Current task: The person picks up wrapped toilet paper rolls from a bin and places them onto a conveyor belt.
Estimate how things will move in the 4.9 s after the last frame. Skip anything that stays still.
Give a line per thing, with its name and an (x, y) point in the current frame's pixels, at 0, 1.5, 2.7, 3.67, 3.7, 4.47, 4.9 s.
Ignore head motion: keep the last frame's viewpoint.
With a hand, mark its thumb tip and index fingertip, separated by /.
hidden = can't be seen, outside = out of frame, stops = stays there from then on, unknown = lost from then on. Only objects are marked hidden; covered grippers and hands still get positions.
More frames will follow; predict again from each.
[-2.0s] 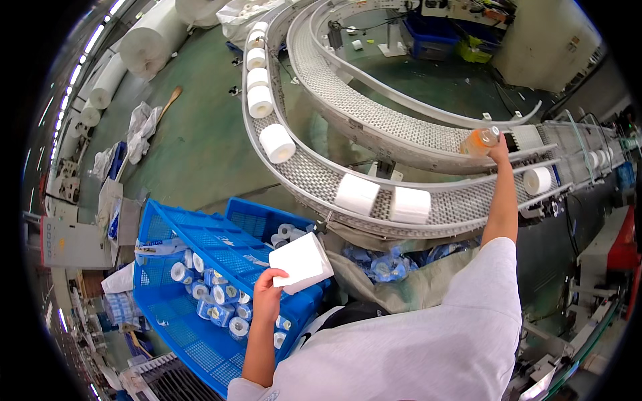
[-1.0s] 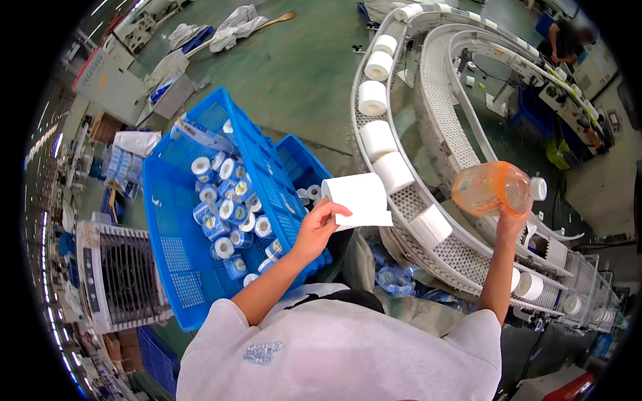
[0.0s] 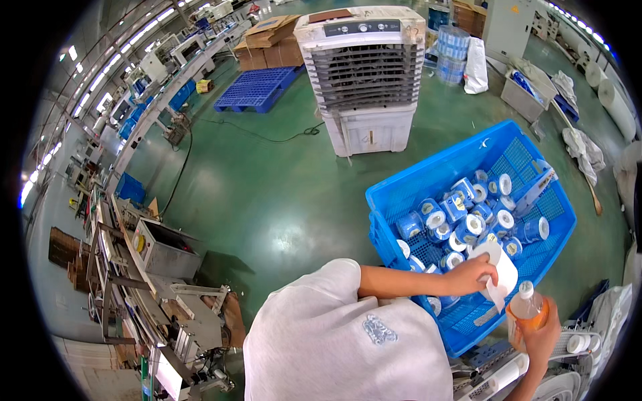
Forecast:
clear plastic bottle with orange label: (528, 311) (507, 295) (505, 350) hidden hidden hidden hidden
white toilet roll with loose end: (495, 269) (480, 247) (503, 306) (499, 314) (500, 314) (527, 315) (516, 314)
left hand: (482, 287)/(492, 284) (469, 261)/(490, 244) (491, 304)/(509, 274) (510, 304)/(507, 287) (511, 302)/(508, 284) (525, 311)/(533, 288) (522, 312)/(525, 282)
right hand: (522, 319)/(546, 296) (502, 301)/(522, 274) (507, 358)/(532, 343) (550, 354)/(560, 357) (551, 351)/(562, 355) (520, 323)/(544, 321) (528, 321)/(540, 318)

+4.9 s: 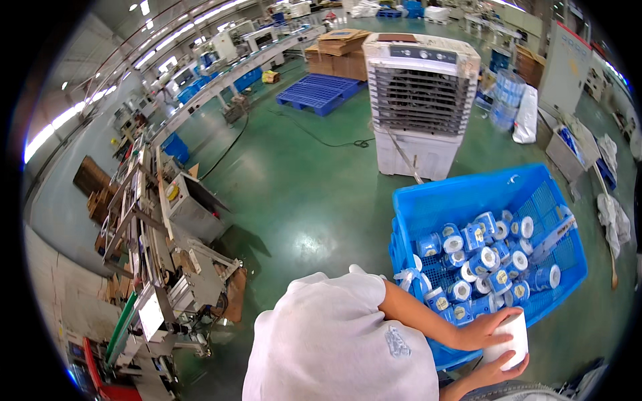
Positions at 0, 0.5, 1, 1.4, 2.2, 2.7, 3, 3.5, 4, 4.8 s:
white toilet roll with loose end: (506, 340) (492, 355) (478, 374) (472, 391) outside hidden hidden hidden hidden hidden
toilet roll with blue packaging: (414, 264) (414, 264) (414, 264) (414, 264) (414, 264) (412, 266) (454, 285) (497, 305) (488, 304) (460, 312)
left hand: (511, 335)/(521, 307) (501, 326)/(506, 326) (479, 374)/(496, 350) (490, 359)/(495, 354) (419, 257)/(420, 254) (409, 265)/(416, 264) (451, 272)/(457, 279) (467, 298)/(490, 288) (483, 275)/(477, 287) (454, 301)/(471, 301)
right hand: (516, 350)/(528, 353) (503, 379)/(506, 369) (479, 386)/(489, 391) outside outside outside (466, 341)/(474, 340) (475, 316)/(500, 314) (487, 335)/(495, 329) (495, 327)/(486, 326)

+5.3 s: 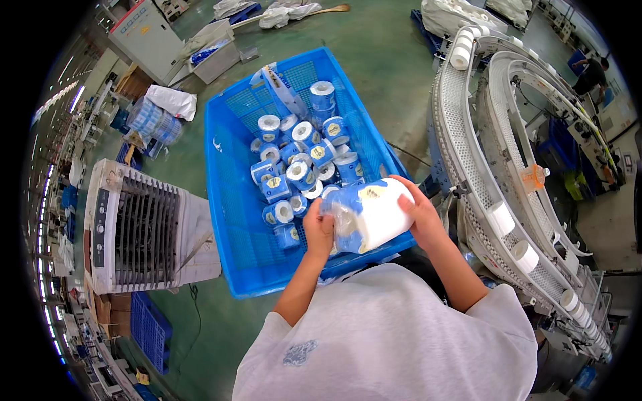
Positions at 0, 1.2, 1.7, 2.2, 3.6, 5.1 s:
toilet roll with blue packaging: (374, 213) (416, 153) (489, 197) hidden hidden hidden
toilet roll with blue packaging: (332, 244) (332, 244) (332, 244) (332, 240) (351, 219) (370, 203)
bunch of blue plastic wrappers: (344, 219) (313, 238) (302, 258) (306, 257) (321, 264) (358, 243)
left hand: (332, 208)/(329, 202) (304, 201)/(314, 202) (317, 242)/(311, 237) (327, 239)/(323, 241) (353, 222)/(341, 200) (366, 246)/(355, 192)
right hand: (400, 195)/(393, 179) (427, 151)/(437, 153) (425, 218)/(425, 215) (461, 240)/(461, 236) (361, 207)/(360, 191) (399, 183)/(380, 181)

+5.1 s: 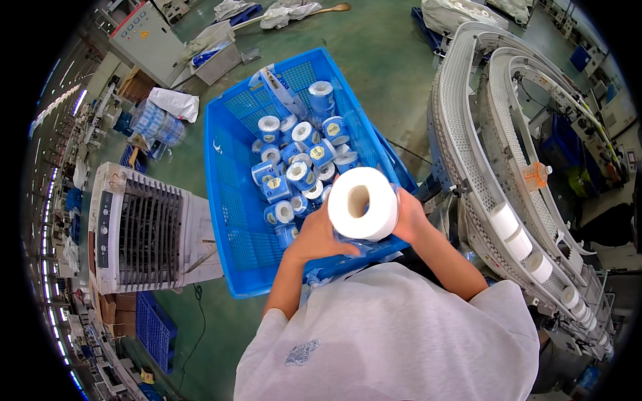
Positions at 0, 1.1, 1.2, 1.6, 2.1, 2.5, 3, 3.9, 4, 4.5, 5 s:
toilet roll with blue packaging: (362, 205) (335, 212) (334, 222) (346, 231) (385, 190) (419, 196) (493, 198) (520, 241) (520, 241) (520, 241) hidden
toilet roll with blue packaging: (342, 219) (342, 219) (342, 219) (342, 219) (342, 219) (342, 219) (342, 219) (345, 225) (348, 227) (341, 211) (337, 190)
bunch of blue plastic wrappers: (351, 246) (338, 261) (339, 266) (340, 276) (383, 256) (387, 257) (380, 269) (334, 252) (338, 255) (307, 234) (327, 239)
left hand: (359, 249)/(347, 194) (353, 246)/(324, 188) (349, 250)/(324, 190) (363, 258)/(338, 193) (397, 234)/(355, 171) (400, 239)/(378, 183) (392, 279)/(388, 272) (341, 227)/(335, 234) (346, 226)/(342, 235) (316, 212)/(326, 210) (338, 204)/(317, 183)
right hand: (393, 183)/(373, 181) (351, 255)/(349, 161) (352, 259)/(346, 173) (362, 256)/(368, 185) (425, 213)/(404, 165) (433, 207)/(446, 175) (504, 198)/(504, 199) (505, 268)/(515, 263) (506, 280)/(513, 275) (363, 206)/(365, 182) (346, 197)/(354, 177)

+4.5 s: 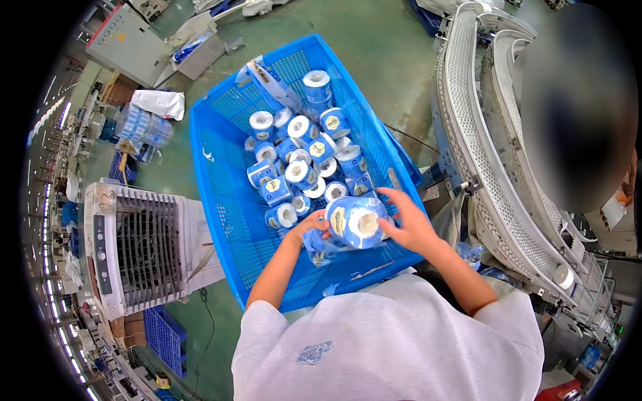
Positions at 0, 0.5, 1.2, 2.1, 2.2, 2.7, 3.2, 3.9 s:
toilet roll with blue packaging: (355, 222) (361, 207) (392, 200) (485, 202) (487, 197) (487, 215) (452, 236) (489, 191)
bunch of blue plastic wrappers: (319, 247) (342, 253) (367, 241) (371, 221) (382, 235) (425, 264) (421, 270) (403, 245)
left hand: (328, 223)/(337, 218) (353, 216)/(327, 193) (370, 201)/(365, 189) (359, 222)/(356, 200) (368, 226)/(368, 205) (421, 258)/(433, 207) (429, 272)/(429, 201) (409, 234)/(388, 171)
right hand: (382, 221)/(383, 195) (361, 210)/(368, 186) (489, 205)/(489, 191) (503, 206)/(492, 192) (503, 204)/(490, 189) (505, 206)/(491, 185) (468, 266)/(468, 210) (512, 197)/(488, 186)

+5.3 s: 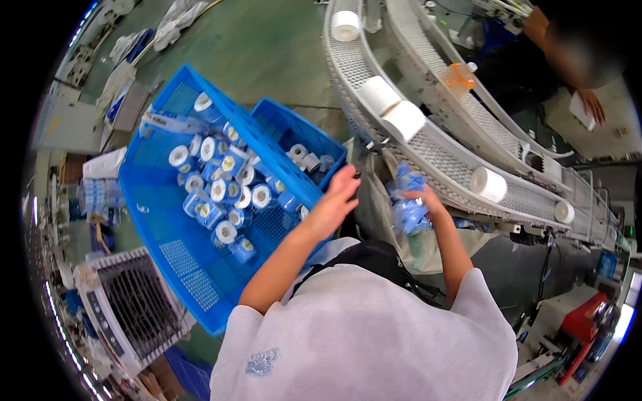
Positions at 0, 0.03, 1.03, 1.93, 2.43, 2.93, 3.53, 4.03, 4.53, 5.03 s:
toilet roll with blue packaging: hidden hidden (327, 213) (227, 206) (263, 209) (259, 219) (309, 189) (258, 218) (293, 255) (410, 108)
blue plastic wrapper: hidden hidden (324, 213) (216, 209) (236, 212) (241, 205) (233, 233) (264, 274) (288, 277) (308, 279)
left hand: (342, 175)/(354, 172) (328, 174)/(343, 169) (320, 214)/(305, 210) (246, 237)/(214, 218) (207, 248)/(207, 234) (238, 234)/(243, 222) (223, 233)/(213, 220) (273, 269)/(239, 215) (291, 290)/(268, 231) (322, 294)/(326, 273)
right hand: (405, 192)/(399, 186) (407, 191)/(401, 188) (410, 208)/(410, 199) (236, 234)/(211, 219) (261, 201)/(254, 192) (265, 199)/(265, 186) (302, 181)/(283, 183) (280, 251)/(275, 186) (307, 293)/(279, 231) (401, 123)/(420, 100)

